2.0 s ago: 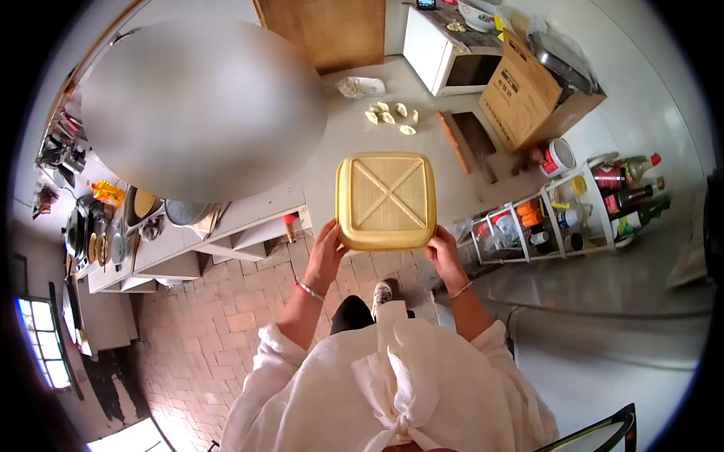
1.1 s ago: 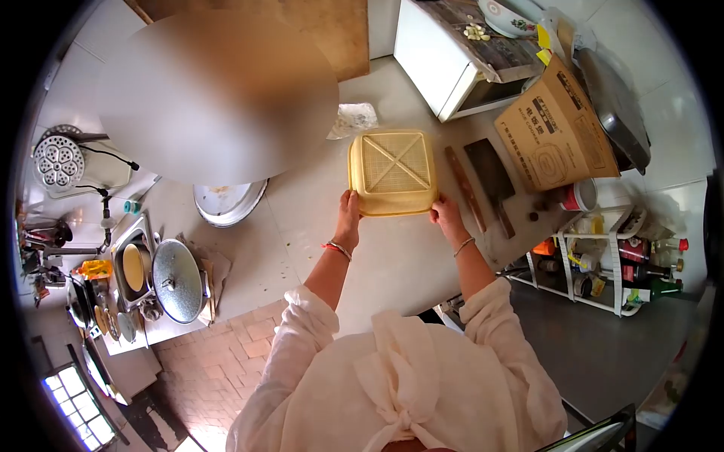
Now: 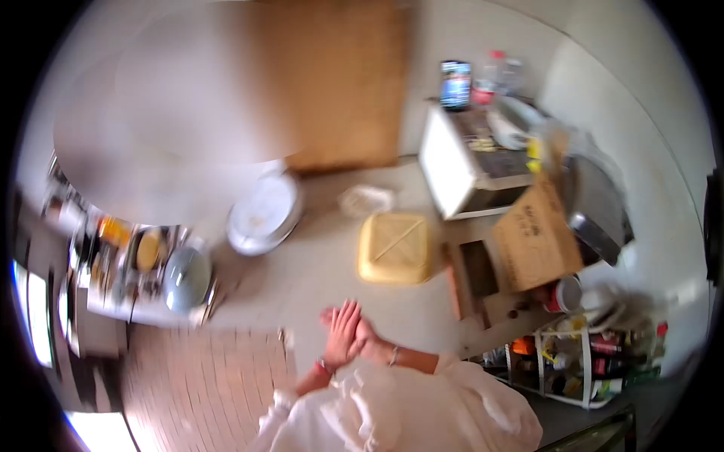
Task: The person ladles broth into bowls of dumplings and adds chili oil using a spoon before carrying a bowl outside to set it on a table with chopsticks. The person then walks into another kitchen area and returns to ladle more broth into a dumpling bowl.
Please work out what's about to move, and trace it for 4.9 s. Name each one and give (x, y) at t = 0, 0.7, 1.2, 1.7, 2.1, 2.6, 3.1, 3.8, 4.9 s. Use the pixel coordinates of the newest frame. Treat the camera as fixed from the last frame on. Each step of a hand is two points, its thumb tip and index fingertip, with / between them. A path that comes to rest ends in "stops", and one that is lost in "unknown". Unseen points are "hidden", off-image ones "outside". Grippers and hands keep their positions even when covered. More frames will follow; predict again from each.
large yellow bowl of dumplings: (110, 252) (110, 252) (110, 252) (110, 252) (110, 252) (110, 252) (110, 252) (104, 256) (90, 270)
pair of black chopsticks: hidden hidden (110, 255) (110, 255) (110, 255) (110, 255) (106, 250) (98, 242) (83, 247)
left hand: (365, 332)/(356, 304) (205, 417)/(207, 413) (149, 365)/(153, 361) (107, 316)/(110, 313) (99, 294)/(102, 291) (100, 268)/(105, 266) (103, 262)/(107, 257) (98, 270)/(103, 264) (85, 283)/(88, 278)
right hand: (355, 304)/(340, 300) (208, 373)/(206, 373) (161, 331)/(160, 332) (116, 279)/(116, 280) (106, 275)/(109, 275) (103, 262)/(101, 258) (99, 259)/(97, 256) (90, 241)/(89, 239) (74, 247)/(75, 248)

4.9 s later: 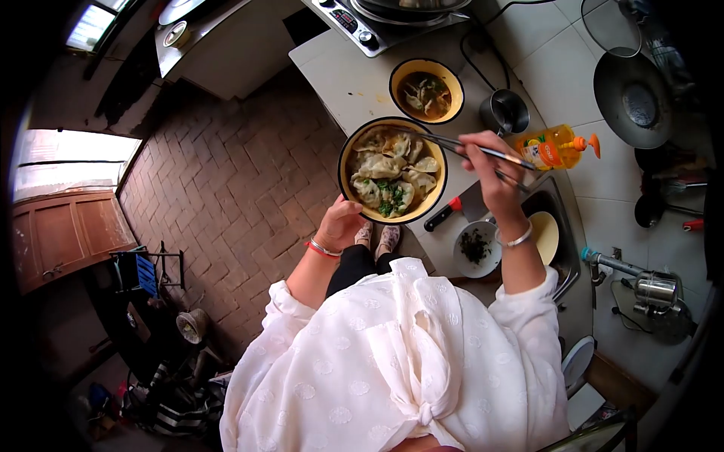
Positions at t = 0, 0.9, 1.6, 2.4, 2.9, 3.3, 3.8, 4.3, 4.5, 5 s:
large yellow bowl of dumplings: (393, 171) (365, 168) (356, 157) (341, 151) (345, 149) (341, 153) (338, 147) (334, 145) (329, 144) (303, 148)
pair of black chopsticks: (464, 148) (441, 177) (449, 166) (397, 190) (418, 159) (418, 139) (421, 158) (404, 162) (394, 166) (369, 177)
left hand: (361, 203)/(372, 182) (339, 210)/(349, 186) (331, 199)/(340, 180) (320, 194)/(328, 176) (319, 192)/(331, 174) (313, 193)/(327, 172) (319, 188)/(327, 169) (315, 188)/(323, 168) (310, 190)/(319, 170) (283, 196)/(291, 170)
right hand: (473, 146)/(463, 144) (441, 176)/(431, 171) (449, 159)/(439, 153) (400, 189)/(390, 184) (429, 148)/(419, 145) (434, 122)/(424, 123) (415, 143)/(409, 144) (396, 150)/(389, 150) (383, 156)/(380, 158) (440, 147)/(436, 147)

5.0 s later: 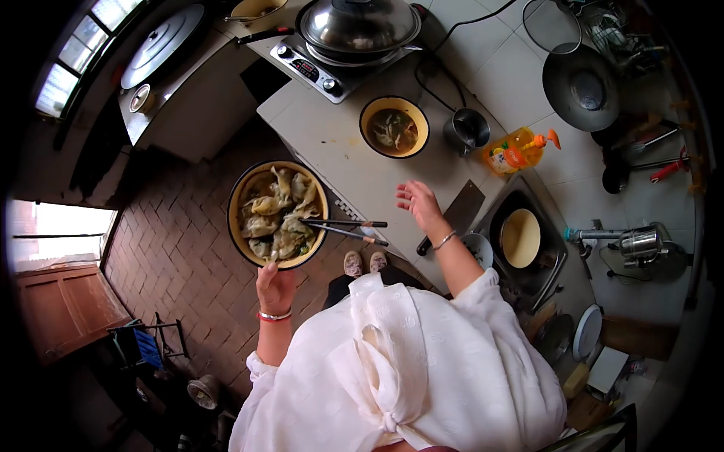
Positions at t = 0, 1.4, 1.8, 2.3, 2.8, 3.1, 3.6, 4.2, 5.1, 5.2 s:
large yellow bowl of dumplings: (278, 215) (225, 268) (226, 270) (223, 267) (234, 264) (244, 268) (366, 348) (540, 246) (549, 138) (555, 138)
pair of black chopsticks: (345, 228) (283, 233) (276, 228) (269, 208) (297, 210) (320, 233) (395, 313) (527, 258) (540, 172) (549, 174)
small yellow bowl of dumpling soup: (394, 127) (368, 147) (349, 140) (313, 130) (324, 128) (387, 150) (468, 233) (530, 223) (533, 195) (536, 196)
left hand: (270, 265)/(271, 237) (246, 312)/(233, 287) (252, 309)/(236, 288) (259, 300)/(235, 285) (276, 311)/(243, 291) (273, 330)/(255, 300) (364, 397)/(344, 357) (538, 295)/(526, 260) (561, 173)/(539, 145) (567, 176)/(546, 147)
right hand: (406, 182)/(402, 182) (396, 141)/(380, 140) (374, 127)/(354, 131) (344, 112)/(323, 117) (367, 115)/(340, 116) (432, 155)/(404, 143) (487, 251)/(472, 232) (533, 240)/(528, 229) (528, 209)/(526, 204) (530, 209)/(529, 203)

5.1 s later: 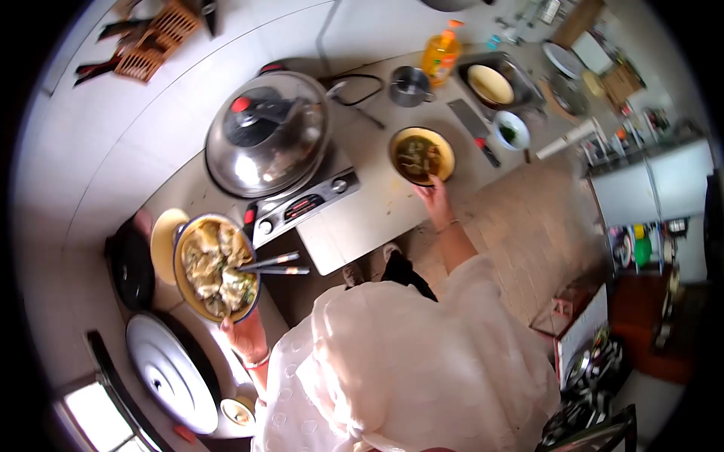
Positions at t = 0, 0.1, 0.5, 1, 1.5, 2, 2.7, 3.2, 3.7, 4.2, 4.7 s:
large yellow bowl of dumplings: (216, 269) (214, 268) (216, 283) (216, 298) (209, 299) (215, 290) (215, 292) (224, 290) (226, 287) (230, 287) (221, 288)
pair of black chopsticks: (273, 267) (277, 260) (267, 249) (259, 260) (257, 283) (263, 271) (263, 267) (271, 268) (271, 281) (268, 293) (259, 298)
small yellow bowl of dumpling soup: (422, 156) (423, 155) (413, 190) stops
steel wok lid with red handle: (268, 133) (268, 133) (268, 133) (262, 130) (382, 79) (429, 138) (398, 111) (389, 123) stops
long steel ladle: hidden hidden hidden hidden (271, 143) (271, 143) (271, 143) (259, 146) (230, 156) (218, 198) (146, 269)
left hand: (226, 321)/(219, 289) (226, 322)/(218, 291) (234, 327)/(225, 306) (238, 338)/(229, 320) (229, 348)/(219, 313) (229, 337)/(221, 305) (235, 338)/(226, 311) (238, 335)/(234, 311) (236, 332)/(234, 303) (236, 326)/(238, 299) (229, 326)/(231, 296)
right hand: (429, 180)/(425, 173) (428, 182)/(424, 171) (367, 150)/(364, 155) (246, 104)/(244, 88) (451, 43)/(445, 16) (457, 125)/(459, 105) (408, 93)/(418, 74) (291, 106)/(280, 92) (263, 134)/(269, 127) (242, 171)/(249, 174) (157, 224)/(171, 229)

